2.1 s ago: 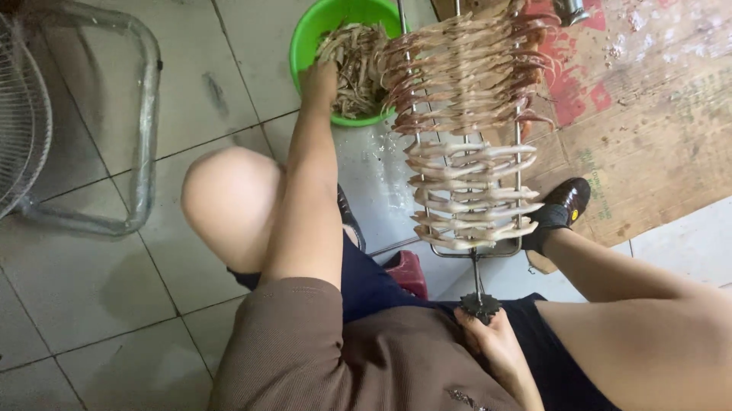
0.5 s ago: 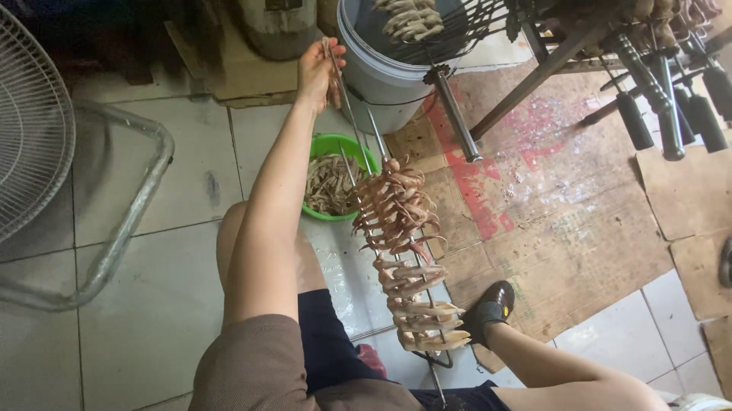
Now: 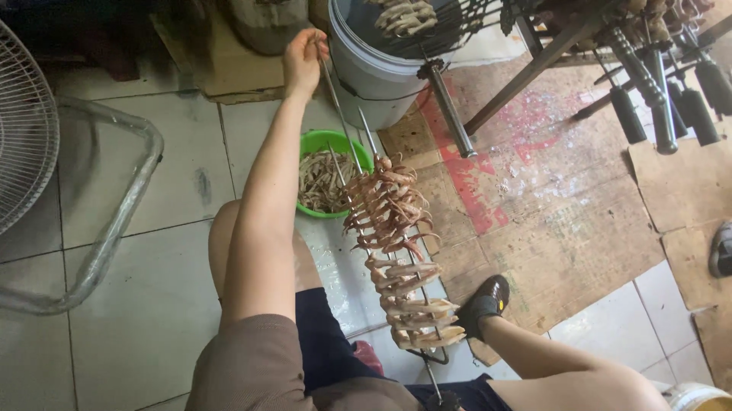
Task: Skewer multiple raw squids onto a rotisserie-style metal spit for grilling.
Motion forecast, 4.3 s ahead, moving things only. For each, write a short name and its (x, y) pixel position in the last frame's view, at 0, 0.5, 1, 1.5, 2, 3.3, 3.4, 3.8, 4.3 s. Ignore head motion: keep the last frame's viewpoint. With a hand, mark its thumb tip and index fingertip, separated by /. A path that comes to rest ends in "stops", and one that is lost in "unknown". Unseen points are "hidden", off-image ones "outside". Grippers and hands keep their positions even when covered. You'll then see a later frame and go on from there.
three-pronged metal spit loaded with squid: hidden (389, 231) (403, 216) (396, 216) (401, 211) (416, 209) (414, 218) (414, 232) (422, 239)
raw squid: (321, 57) (346, 66) (368, 73) (386, 80) (395, 98) hidden hidden hidden hidden
left hand: (315, 39)/(325, 34) (344, 71)/(359, 64) (398, 114)/(392, 98) (374, 107)/(376, 102) (391, 94)/(400, 94) unknown

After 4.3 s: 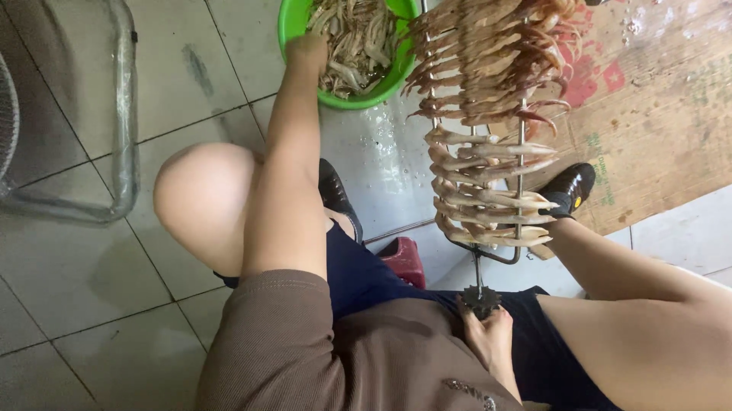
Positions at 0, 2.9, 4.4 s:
three-pronged metal spit loaded with squid: (478, 120) hidden (451, 89)
left hand: (317, 59)/(315, 53) outside outside

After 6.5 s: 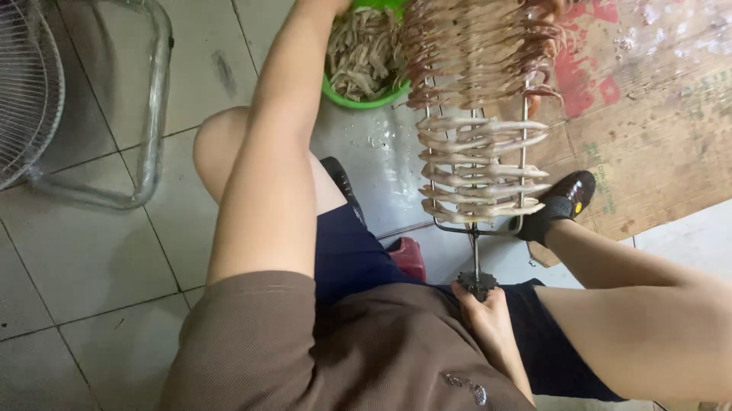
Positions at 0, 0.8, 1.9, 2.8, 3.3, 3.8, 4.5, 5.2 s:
three-pronged metal spit loaded with squid: (475, 108) (480, 112) (474, 104) (445, 105) (435, 105) (424, 105) (443, 76) (440, 68)
left hand: outside/(343, 2) (350, 64)/(344, 64) (333, 49)/(329, 27) outside outside outside outside outside
right hand: (455, 288)/(459, 304) (461, 288)/(462, 295) (459, 282)/(458, 293) (468, 295)/(481, 281) unknown

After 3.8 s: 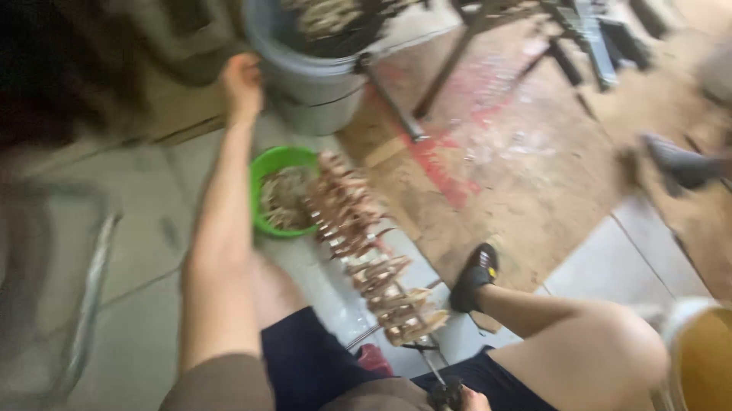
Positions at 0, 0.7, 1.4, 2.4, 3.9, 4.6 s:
three-pronged metal spit loaded with squid: (357, 234) (361, 213) (358, 208) (358, 206) (383, 207) (389, 223)
left hand: (252, 68)/(255, 59) (331, 104)/(335, 96) (321, 107)/(314, 102) (331, 86)/(338, 82) (289, 142)/(288, 143) (287, 195)/(282, 192)
right hand: outside/(442, 402) (416, 378)/(416, 378) (413, 369)/(420, 369) (409, 366)/(413, 366) (417, 366)/(423, 371) (430, 385)/(435, 383)

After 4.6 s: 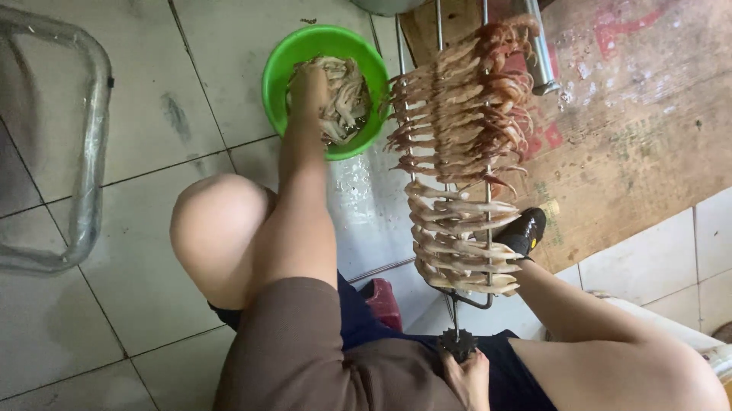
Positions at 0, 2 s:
three-pronged metal spit loaded with squid: (457, 160) (379, 140)
left hand: (339, 77)/(333, 72) outside

